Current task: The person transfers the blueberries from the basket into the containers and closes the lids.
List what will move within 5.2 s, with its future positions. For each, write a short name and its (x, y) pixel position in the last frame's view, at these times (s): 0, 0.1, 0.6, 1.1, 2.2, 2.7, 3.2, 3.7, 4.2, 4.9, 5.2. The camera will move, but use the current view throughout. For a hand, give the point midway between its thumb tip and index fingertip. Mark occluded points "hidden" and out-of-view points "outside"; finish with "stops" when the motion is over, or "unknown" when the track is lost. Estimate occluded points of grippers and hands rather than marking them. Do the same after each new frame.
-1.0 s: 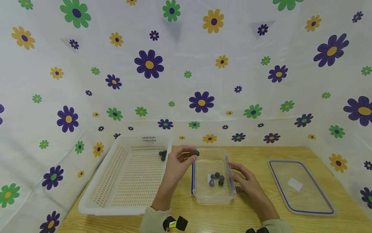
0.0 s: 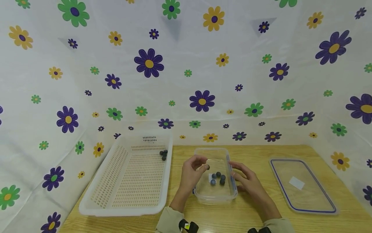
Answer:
dark blueberry: (164, 158) (164, 158) (164, 158) hidden (164, 159) (163, 155) (162, 152) (169, 144) (199, 156) (209, 165) (201, 177)
left hand: (208, 161) (208, 161) (205, 158) (177, 144) (165, 155) (167, 159) (166, 151) (170, 144) (200, 156) (211, 163) (211, 164)

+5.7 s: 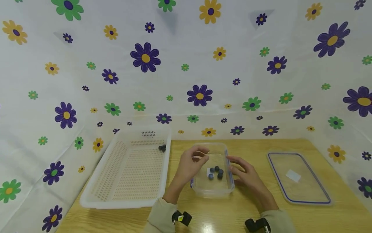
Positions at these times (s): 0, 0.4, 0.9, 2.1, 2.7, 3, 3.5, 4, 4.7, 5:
dark blueberry: (160, 148) (160, 148) (160, 148) (161, 147) (159, 141) (161, 133) (175, 131) (195, 146) (205, 157) (206, 158)
left hand: (209, 153) (185, 137) (165, 132) (163, 147) (161, 140) (163, 132) (177, 131) (197, 146) (206, 156) (207, 157)

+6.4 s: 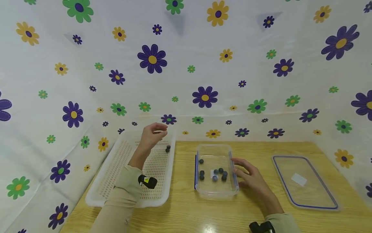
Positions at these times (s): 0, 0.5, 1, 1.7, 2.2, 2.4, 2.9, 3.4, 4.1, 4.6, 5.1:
dark blueberry: (167, 150) (167, 150) (167, 150) (165, 141) (186, 134) (197, 142) (207, 152) (208, 157) (204, 168) stops
left hand: (169, 129) (168, 143) (169, 150) (167, 140) (186, 134) (197, 141) (208, 152) (209, 156) (210, 155) (186, 137) (165, 132)

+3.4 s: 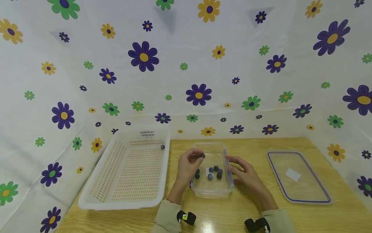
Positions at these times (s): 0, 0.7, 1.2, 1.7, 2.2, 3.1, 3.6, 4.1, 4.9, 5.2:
dark blueberry: (202, 155) (199, 166) stops
dark blueberry: (163, 147) (163, 147) (163, 147) (163, 147) (163, 147) (161, 145) (161, 131) (186, 140) (204, 158) (208, 171)
left hand: (204, 154) (205, 153) (180, 136) (159, 131) (163, 143) (163, 144) (164, 131) (188, 139) (206, 157) (205, 158)

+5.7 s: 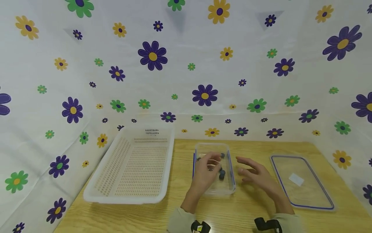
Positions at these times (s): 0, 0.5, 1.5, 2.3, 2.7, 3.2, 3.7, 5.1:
clear plastic lid with blue rim: (301, 181) (301, 181) (301, 183) (284, 161) (259, 155) (229, 150) (227, 142) (214, 164)
left hand: (221, 159) (256, 176) (279, 179) (261, 163) (236, 155) (208, 148) (201, 143) (199, 157)
right hand: (238, 161) (278, 158) (320, 176) (308, 157) (279, 149) (249, 147) (247, 145) (230, 159)

